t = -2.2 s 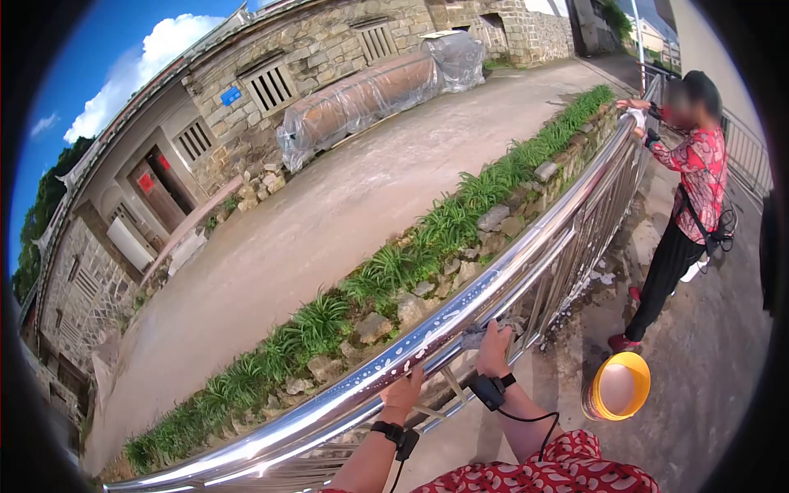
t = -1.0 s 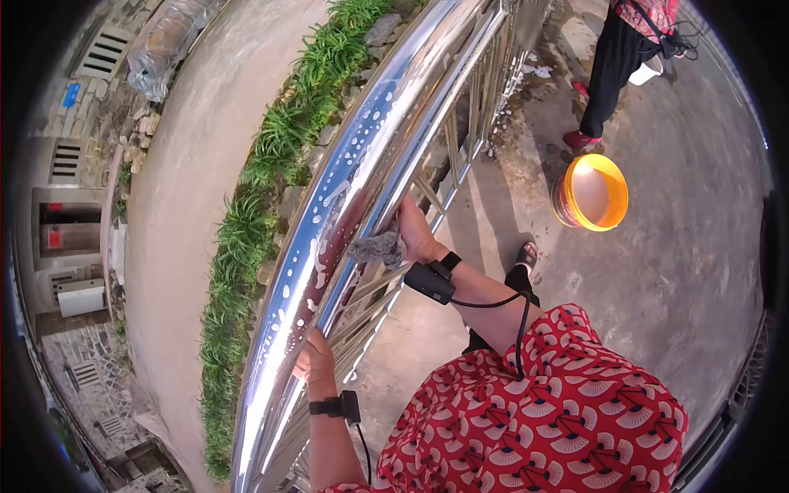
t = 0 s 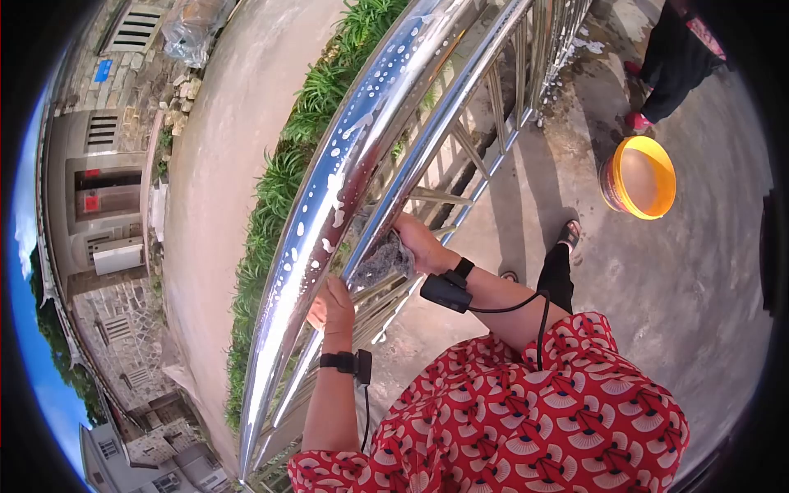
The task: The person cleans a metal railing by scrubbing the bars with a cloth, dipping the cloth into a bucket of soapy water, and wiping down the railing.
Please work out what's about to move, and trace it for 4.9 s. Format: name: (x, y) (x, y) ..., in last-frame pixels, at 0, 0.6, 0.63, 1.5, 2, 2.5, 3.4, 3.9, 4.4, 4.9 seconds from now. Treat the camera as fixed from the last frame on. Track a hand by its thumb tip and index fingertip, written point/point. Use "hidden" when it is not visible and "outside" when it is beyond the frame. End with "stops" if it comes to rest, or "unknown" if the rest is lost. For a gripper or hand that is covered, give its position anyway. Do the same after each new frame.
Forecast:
gray cleaning cloth: (383, 256) (364, 263) (361, 268) (371, 270) (368, 282) (358, 310) (358, 308) (349, 333) (341, 349) (355, 348)
left hand: (332, 275)/(331, 280) (333, 273)/(332, 272) (334, 273)/(332, 271) (322, 277)/(314, 265) (309, 331)/(301, 325) (314, 331)/(306, 322) (319, 329)/(317, 322) (323, 331)/(322, 327) (311, 330)/(306, 328) (305, 329)/(305, 335)
right hand: (381, 204)/(364, 212) (388, 230)/(382, 225) (383, 239)/(382, 232) (371, 267)/(378, 263) (357, 292)/(364, 287) (352, 287)/(341, 275) (369, 294)/(358, 269) (354, 333)/(349, 309) (319, 332)/(318, 332) (357, 334)/(342, 314)

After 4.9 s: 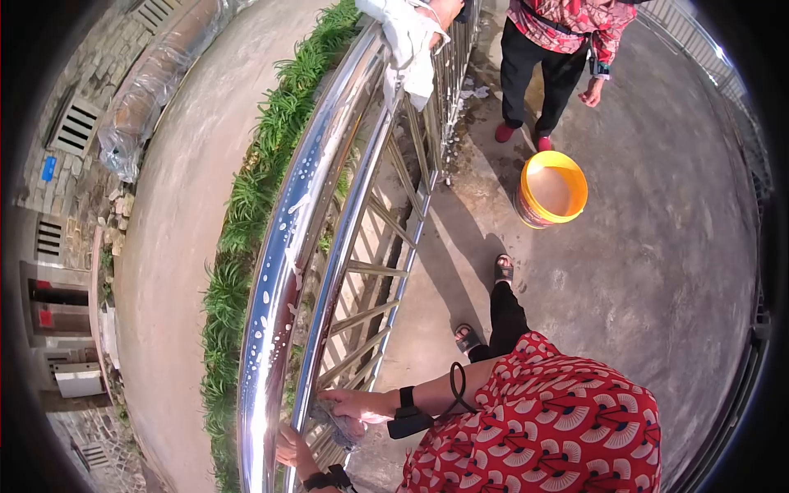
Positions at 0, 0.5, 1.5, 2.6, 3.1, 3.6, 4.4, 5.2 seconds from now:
gray cleaning cloth: (339, 423) (417, 292) (557, 166) (547, 178) (543, 183) stops
left hand: (285, 422)/(286, 428) (286, 427)/(271, 423) (358, 271)/(352, 269) unknown
right hand: (336, 409)/(316, 395) (424, 282)/(401, 265) (563, 183)/(561, 178) unknown

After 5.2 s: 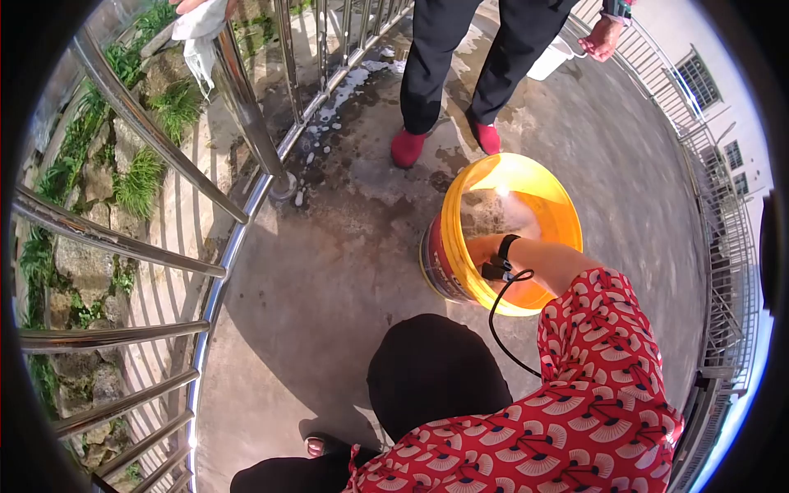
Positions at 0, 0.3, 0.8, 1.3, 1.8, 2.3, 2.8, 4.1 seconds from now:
gray cleaning cloth: (478, 228) (487, 227) (489, 246) (481, 243) (468, 240) (449, 234) hidden outside
right hand: (471, 267)/(464, 257) (497, 219)/(500, 202) (495, 277)/(489, 277) (478, 284)/(473, 273) (486, 284)/(480, 273) (445, 246)/(433, 216) (127, 21)/(121, 22) (181, 23)/(190, 18)

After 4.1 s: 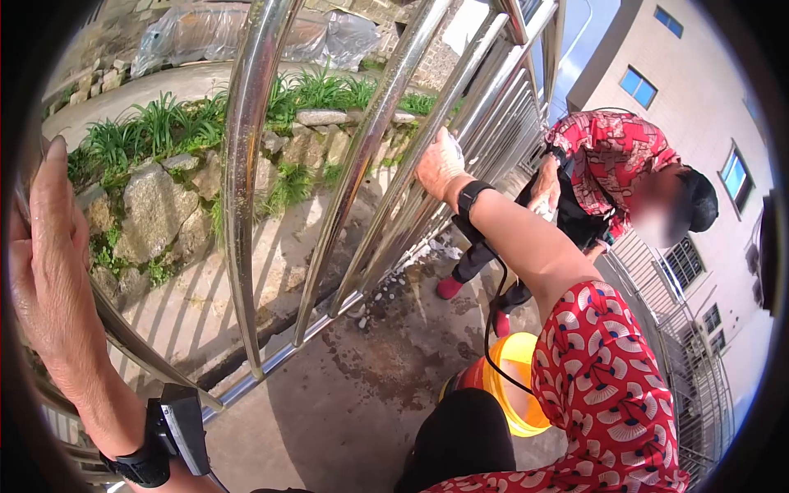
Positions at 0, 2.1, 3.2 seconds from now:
gray cleaning cloth: (451, 138) (383, 251) (465, 180)
left hand: (51, 193)/(56, 162) (71, 130)/(53, 200) (93, 133)/(78, 218)
right hand: (437, 172)/(437, 171) (360, 257)/(361, 251) (473, 160)/(472, 148)

